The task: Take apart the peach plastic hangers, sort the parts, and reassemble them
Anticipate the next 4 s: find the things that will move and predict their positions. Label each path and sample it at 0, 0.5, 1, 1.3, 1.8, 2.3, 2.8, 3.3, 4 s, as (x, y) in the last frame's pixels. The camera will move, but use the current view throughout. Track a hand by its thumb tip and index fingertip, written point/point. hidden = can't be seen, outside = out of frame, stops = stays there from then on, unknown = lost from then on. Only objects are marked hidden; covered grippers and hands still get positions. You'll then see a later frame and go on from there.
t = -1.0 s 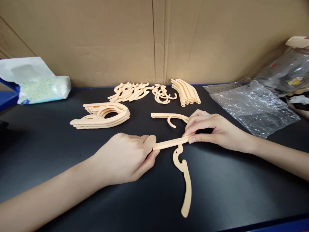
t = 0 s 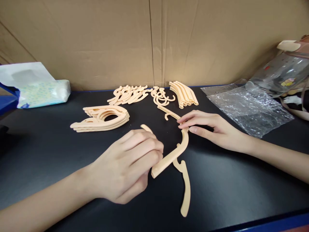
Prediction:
peach plastic folding hanger: (177, 150) (183, 154) (175, 150) (175, 150) (174, 139) (170, 137) (166, 136) (161, 133) (153, 157)
peach plastic notched hanger arm: (185, 179) (185, 179) (185, 179) (185, 179) (185, 179) (185, 179) (185, 179) (201, 177) (199, 153)
left hand: (144, 163)/(159, 167) (153, 165)/(167, 175) (163, 168)/(164, 147) (162, 157)/(160, 139) (155, 149)/(166, 143) (145, 142)/(164, 142) (148, 139)/(159, 134) (153, 141)/(156, 133) (152, 140)/(160, 139)
right hand: (189, 133)/(178, 131) (191, 133)/(177, 133) (186, 140)/(181, 136) (186, 141)/(182, 137) (185, 138)/(180, 126) (185, 144)/(177, 133) (186, 150)/(181, 143) (190, 180)/(191, 165) (190, 159)/(176, 149)

